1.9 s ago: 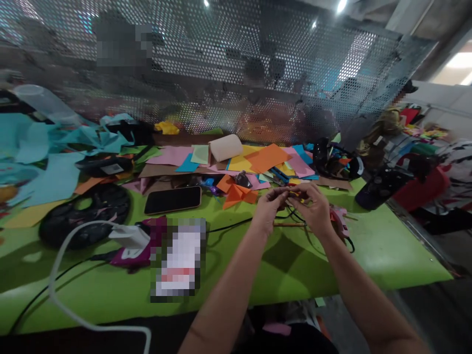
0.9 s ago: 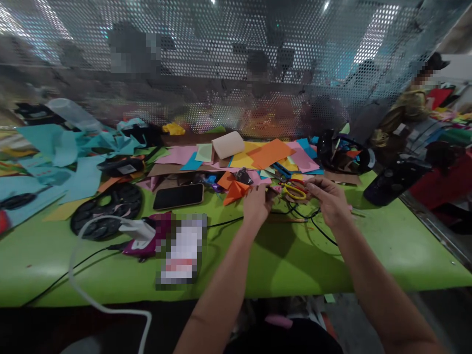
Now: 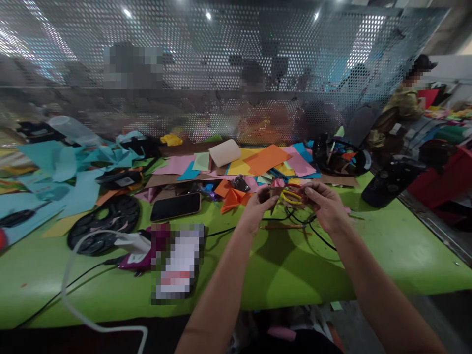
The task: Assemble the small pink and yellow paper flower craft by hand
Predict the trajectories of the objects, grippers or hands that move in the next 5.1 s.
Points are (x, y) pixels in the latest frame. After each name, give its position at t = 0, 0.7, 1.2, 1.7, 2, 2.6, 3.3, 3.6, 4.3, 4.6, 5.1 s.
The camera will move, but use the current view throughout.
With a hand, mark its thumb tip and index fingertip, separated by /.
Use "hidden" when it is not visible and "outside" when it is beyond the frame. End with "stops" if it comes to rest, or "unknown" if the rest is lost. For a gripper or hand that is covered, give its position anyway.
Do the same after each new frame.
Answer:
left hand: (280, 198)/(275, 191) (287, 201)/(283, 193) (286, 201)/(286, 195) (284, 200)/(283, 194) (274, 193)/(274, 188) (283, 201)/(281, 191) (273, 189)/(274, 184) (272, 190)/(272, 185) (280, 196)/(275, 190) stops
right hand: (305, 190)/(304, 190) (299, 193)/(298, 193) (300, 193)/(294, 187) (300, 194)/(298, 193) (289, 205)/(284, 202) (289, 202)/(287, 201) (287, 210)/(279, 202) (287, 206)/(292, 200) (293, 200)/(295, 197) (295, 197)/(297, 197) (300, 191)/(295, 193)

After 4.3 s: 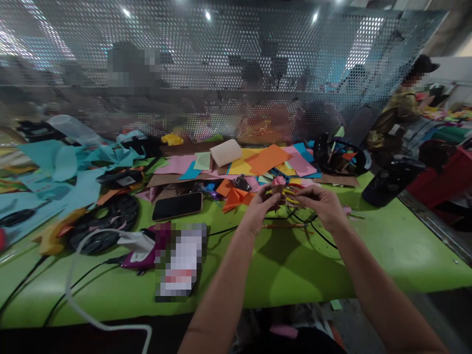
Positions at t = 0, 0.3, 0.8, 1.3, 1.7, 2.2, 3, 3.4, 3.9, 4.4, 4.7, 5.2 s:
small brownish paper craft piece: (278, 191) (279, 191) (280, 191) (279, 191) (280, 191) (280, 192) (281, 193) (284, 195) stops
left hand: (282, 195)/(277, 189) (283, 195)/(278, 188) (284, 195)/(279, 188) (283, 195)/(279, 189) (283, 195)/(279, 189) (284, 196)/(279, 189) (287, 197)/(283, 192) (293, 201)/(286, 193) (295, 205)/(285, 193) (291, 199)/(286, 194) (293, 196)/(289, 194) (289, 193)/(286, 196)
right hand: (296, 199)/(297, 196) (298, 196)/(299, 196) (302, 190)/(297, 192) (303, 189)/(298, 193) (298, 195)/(295, 191) (297, 196)/(296, 195) (297, 195)/(291, 190) (295, 199)/(300, 197) stops

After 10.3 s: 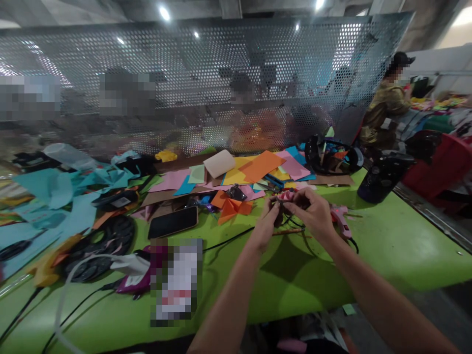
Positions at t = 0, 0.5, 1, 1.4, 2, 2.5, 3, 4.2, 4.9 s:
small brownish paper craft piece: (282, 203) (283, 202) (275, 202) (271, 203) (272, 203) (272, 203) (270, 202) stops
left hand: (281, 202)/(282, 201) (282, 202)/(282, 201) (274, 198)/(278, 197) (271, 196)/(274, 195) (270, 197)/(273, 196) (270, 197)/(271, 197) (272, 197)/(269, 194) (274, 201)/(266, 191) (273, 198)/(262, 188)
right hand: (286, 203)/(295, 204) (286, 200)/(296, 203) (293, 208)/(290, 207) (279, 220)/(277, 214) (277, 223)/(276, 218) (277, 222)/(277, 217) (277, 220)/(277, 214) (275, 222)/(274, 213) (274, 224)/(276, 218)

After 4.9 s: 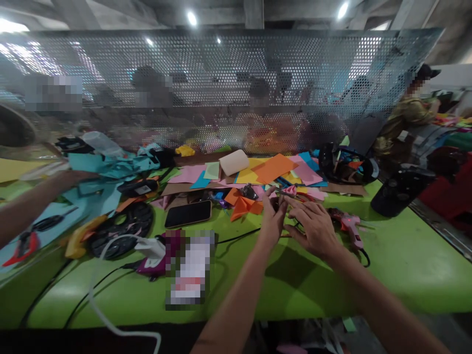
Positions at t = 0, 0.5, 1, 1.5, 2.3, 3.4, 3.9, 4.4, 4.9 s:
left hand: (288, 200)/(277, 189) (287, 199)/(275, 189) (285, 199)/(274, 188) (285, 198)/(275, 189) (283, 198)/(279, 192) (285, 198)/(286, 196) stops

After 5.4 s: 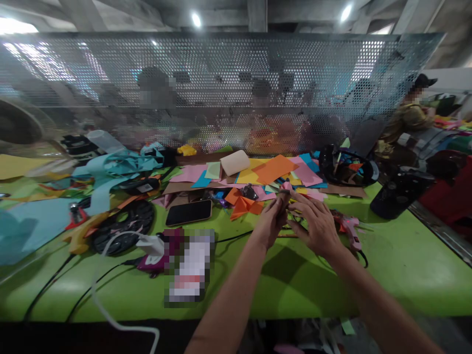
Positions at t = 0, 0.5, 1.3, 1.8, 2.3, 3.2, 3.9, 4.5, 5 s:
small brownish paper craft piece: (283, 201) (282, 201) (281, 200) (280, 200) (280, 201) (279, 200) (279, 201) (293, 206) (284, 207)
left hand: (285, 199)/(286, 196) (284, 198)/(286, 195) (283, 198)/(286, 199) (280, 198)/(284, 202) (279, 197)/(283, 203) (278, 194)/(280, 204) (278, 195)/(279, 207) (290, 202)/(285, 216) (282, 196)/(286, 209)
right hand: (291, 219)/(289, 209) (289, 221)/(287, 211) (286, 223)/(285, 212) (286, 224)/(283, 213) (287, 223)/(285, 214) (287, 223)/(283, 214) (285, 225)/(282, 215) (305, 204)/(306, 198) (289, 229)/(294, 235)

